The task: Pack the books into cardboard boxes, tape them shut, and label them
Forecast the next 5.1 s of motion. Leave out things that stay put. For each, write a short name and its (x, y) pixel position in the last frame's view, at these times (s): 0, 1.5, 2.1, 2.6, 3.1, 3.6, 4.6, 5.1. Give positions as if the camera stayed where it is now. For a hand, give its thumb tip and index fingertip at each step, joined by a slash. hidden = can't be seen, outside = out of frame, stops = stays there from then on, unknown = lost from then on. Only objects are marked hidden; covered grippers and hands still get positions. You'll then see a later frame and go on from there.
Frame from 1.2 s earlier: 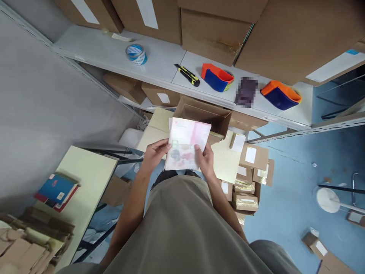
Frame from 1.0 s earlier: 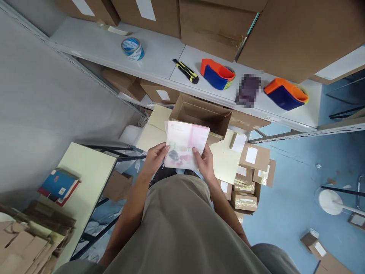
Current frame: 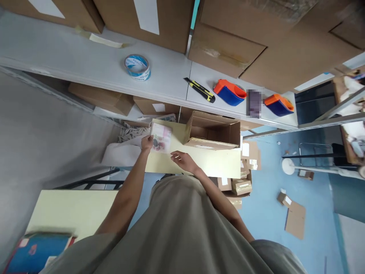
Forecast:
thin white and pink picture books: (161, 138) (174, 137) (164, 136) (160, 136) (151, 137) (199, 141) (200, 150) (205, 146)
long brown cardboard box: (212, 131) (205, 142) (209, 142) (211, 143) (211, 143) (211, 143) (208, 146) (209, 147)
left hand: (153, 136)/(153, 139) (178, 148)/(179, 144) (170, 143)/(165, 140) (170, 143)/(163, 135) (151, 142)/(150, 137) (208, 154)/(197, 142) (201, 166)/(203, 158) (194, 161)/(195, 148)
right hand: (172, 159)/(170, 156) (240, 155)/(230, 151) (240, 155)/(240, 151) (237, 160)/(235, 156) (222, 152)/(217, 149) (218, 155)/(218, 140) (209, 142)/(209, 139) (228, 146)/(226, 140)

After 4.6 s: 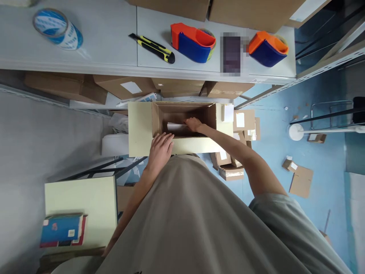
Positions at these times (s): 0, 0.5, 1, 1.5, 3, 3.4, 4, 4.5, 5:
thin white and pink picture books: (177, 127) (184, 122) (184, 122) (184, 122) hidden hidden hidden hidden hidden
orange and blue tape dispenser: (193, 43) (193, 43) (193, 43) (193, 43) (190, 41) (192, 67) (177, 132) (168, 140) (163, 142)
left hand: (172, 143)/(175, 135) (165, 139)/(163, 125) (166, 135)/(159, 118) (174, 142)/(172, 140) (173, 68)/(183, 61) (178, 103)/(180, 98) (167, 141)/(166, 136) (146, 142)/(151, 132) (145, 134)/(149, 136)
right hand: (180, 116)/(183, 112) (203, 117)/(201, 110) (207, 109)/(208, 101) (207, 95)/(207, 96) (195, 54)/(198, 39) (188, 80)/(193, 78) (173, 140)/(177, 137) (169, 151)/(175, 144) (163, 152)/(170, 144)

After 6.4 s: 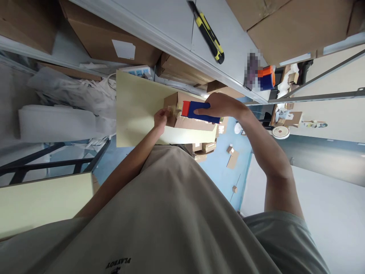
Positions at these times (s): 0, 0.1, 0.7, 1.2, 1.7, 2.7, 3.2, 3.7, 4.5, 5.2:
long brown cardboard box: (187, 112) (188, 112) (195, 113) (198, 114) (198, 115) (191, 114) (194, 116) (202, 126) (183, 124) (183, 124)
orange and blue tape dispenser: (200, 111) (199, 111) (203, 113) (229, 114) (238, 120) (213, 124) (220, 117) (229, 125) (201, 138) (196, 160)
left hand: (169, 109)/(169, 112) (169, 110)/(169, 112) (184, 116)/(181, 108) (181, 118)/(179, 108) (182, 118)/(176, 108) (181, 113)/(171, 105) (184, 119)/(178, 116) (188, 130)/(185, 127) (187, 146)/(183, 139) (191, 167)/(191, 159)
right hand: (193, 114)/(207, 116) (191, 114)/(206, 117) (193, 116)/(205, 111) (226, 118)/(234, 117) (239, 123)/(238, 123) (212, 126)/(212, 127) (223, 119)/(217, 121) (232, 124)/(226, 126) (201, 143)/(196, 140) (194, 165)/(194, 159)

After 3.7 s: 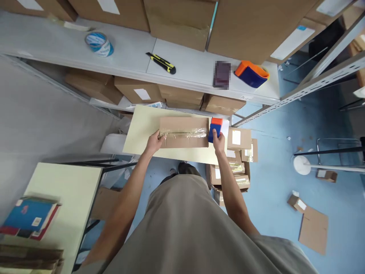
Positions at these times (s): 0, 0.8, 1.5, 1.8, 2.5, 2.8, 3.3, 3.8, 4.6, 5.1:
long brown cardboard box: (184, 132) (160, 128) (160, 128) (160, 128) (160, 128) (160, 128) (160, 128) (162, 122) (163, 121) (151, 125)
orange and blue tape dispenser: (215, 129) (190, 147) (184, 175) (185, 177) (201, 158) (201, 154) (199, 155) (191, 156) (198, 121) (177, 136)
left hand: (165, 134)/(164, 132) (170, 155)/(170, 148) (168, 180)/(169, 168) (171, 178)/(172, 179) (169, 154)/(168, 152) (169, 148)/(169, 148) (165, 144)/(167, 144) (171, 139)/(168, 138) (170, 140)/(167, 138) (152, 128)/(137, 118)
right hand: (216, 127)/(215, 133) (186, 152)/(186, 152) (183, 184)/(187, 178) (183, 186)/(187, 178) (198, 165)/(204, 159) (198, 161)/(203, 155) (195, 160)/(200, 156) (193, 160)/(192, 156) (198, 124)/(201, 120) (182, 137)/(179, 135)

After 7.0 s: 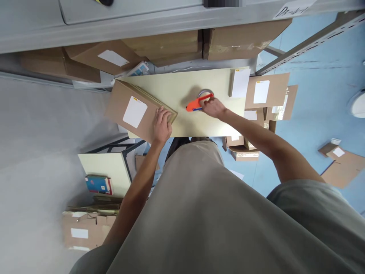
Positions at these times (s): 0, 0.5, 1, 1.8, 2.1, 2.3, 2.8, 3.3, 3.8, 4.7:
long brown cardboard box: (140, 112) (141, 112) (138, 112) (138, 113) (138, 113) (140, 111) (141, 110) (143, 113) (166, 103) (175, 117)
orange and blue tape dispenser: (200, 101) hidden hidden outside outside stops
left hand: (172, 123)/(173, 116) (170, 124)/(174, 114) (168, 122)/(173, 112) (134, 74)/(138, 73) (157, 117)/(159, 112) (163, 123)/(161, 114) (164, 122)/(161, 113) (119, 75)/(118, 85) (135, 107)/(135, 115) (151, 122)/(156, 112)

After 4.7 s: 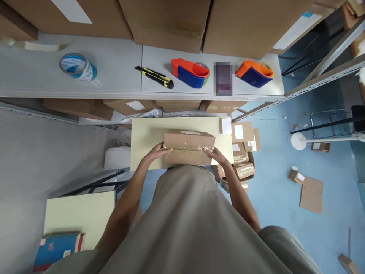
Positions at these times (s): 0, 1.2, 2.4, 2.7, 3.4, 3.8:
long brown cardboard box: (188, 147) (190, 140) (249, 196) (262, 196) (274, 190) (275, 182)
left hand: (173, 150)/(173, 143) (179, 159)/(179, 158) (226, 203)/(227, 198) (244, 198)/(245, 192) (263, 185)/(262, 179) (271, 175)/(273, 168)
right hand: (203, 150)/(202, 147) (214, 154)/(214, 145) (267, 224)/(260, 215) (281, 221)/(272, 215) (287, 210)/(277, 208) (282, 200)/(275, 201)

